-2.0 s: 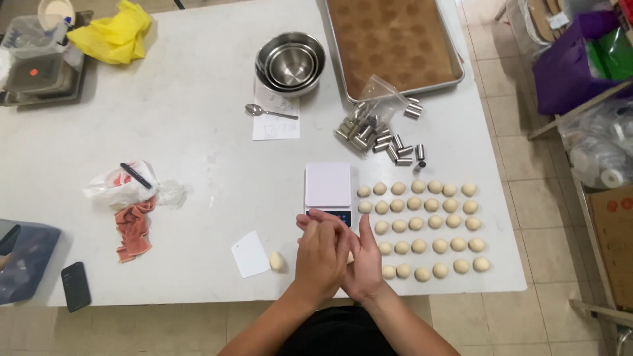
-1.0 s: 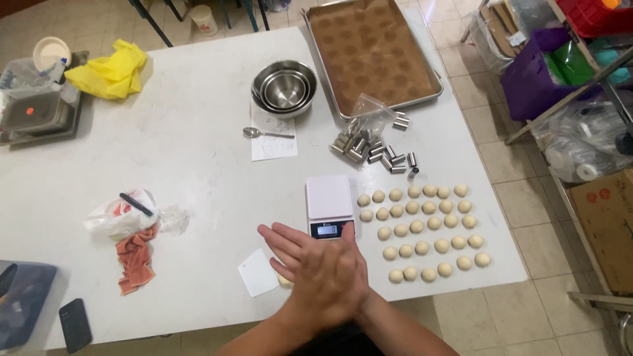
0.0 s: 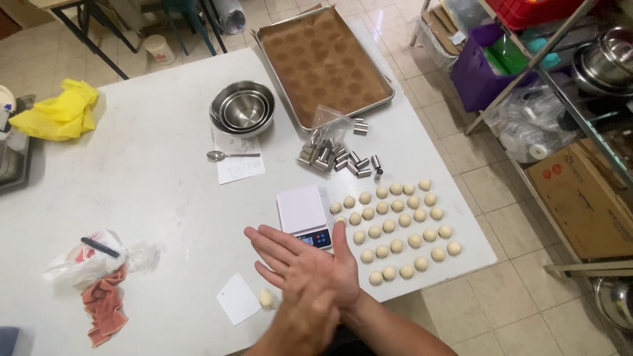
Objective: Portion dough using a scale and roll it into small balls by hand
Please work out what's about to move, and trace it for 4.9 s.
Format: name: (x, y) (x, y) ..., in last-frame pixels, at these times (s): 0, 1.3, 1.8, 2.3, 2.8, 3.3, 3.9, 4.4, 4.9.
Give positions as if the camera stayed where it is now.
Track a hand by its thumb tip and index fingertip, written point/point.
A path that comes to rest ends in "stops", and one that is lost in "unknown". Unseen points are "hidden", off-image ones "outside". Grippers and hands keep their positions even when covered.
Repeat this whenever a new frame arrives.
round dough ball: hidden hidden hidden hidden hidden (342, 271) (343, 249) (344, 240) (344, 240)
left hand: (330, 296)/(334, 289) (323, 280)/(321, 281) (322, 268)/(295, 272) (338, 299)/(338, 291) (339, 277)/(338, 269) (353, 278)/(335, 247) (347, 243)/(348, 231) (325, 268)/(319, 251) (240, 283)/(226, 292)
right hand: (336, 220)/(255, 232) (332, 225)/(250, 240) (348, 225)/(257, 239) (341, 224)/(255, 241) (328, 217)/(254, 237) (366, 211)/(298, 225) (415, 202)/(416, 194) (406, 184)/(406, 172) (269, 293)/(260, 281)

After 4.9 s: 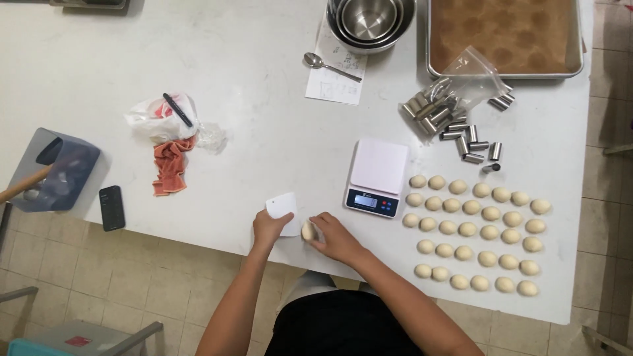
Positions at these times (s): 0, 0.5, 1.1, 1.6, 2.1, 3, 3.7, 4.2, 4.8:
white plastic dough scraper: (283, 213) (304, 220) (292, 230) (293, 237) (299, 228) (370, 168) (283, 230) (303, 242) (297, 227)
lump of dough: (309, 231) (339, 204) (376, 172) (376, 172) (376, 172) (376, 172) (376, 172) (376, 172) (369, 165)
left hand: (292, 213)/(275, 212) (297, 234)/(295, 227) (295, 230)/(292, 228) (290, 235)/(291, 242) (300, 234)/(296, 233) (365, 175)/(359, 167) (281, 224)/(269, 220) (303, 240)/(299, 233) (296, 223)/(281, 217)
right hand: (317, 240)/(313, 224) (312, 235)/(312, 223) (303, 236)/(304, 223) (308, 239)/(307, 237) (316, 236)/(316, 227) (356, 205)/(362, 200) (309, 238)/(309, 233) (314, 241)/(315, 237) (372, 173)/(373, 168)

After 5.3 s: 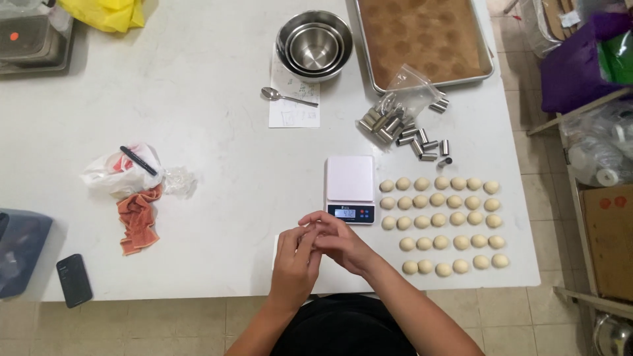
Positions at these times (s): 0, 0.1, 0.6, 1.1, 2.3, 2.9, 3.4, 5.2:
lump of dough: (322, 242) (315, 263) hidden hidden hidden hidden hidden (395, 266)
left hand: (315, 244)/(316, 229) (327, 253)/(326, 241) (372, 275)/(364, 272) (369, 288)/(365, 277) (434, 326)/(432, 312) (425, 318)/(427, 302) (413, 291)/(396, 285) (443, 295)/(432, 262)
right hand: (316, 237)/(302, 227) (343, 223)/(306, 218) (414, 231)/(320, 221) (443, 246)/(329, 233) (443, 233)/(338, 233) (443, 229)/(339, 229) (447, 229)/(332, 232) (463, 223)/(367, 216)

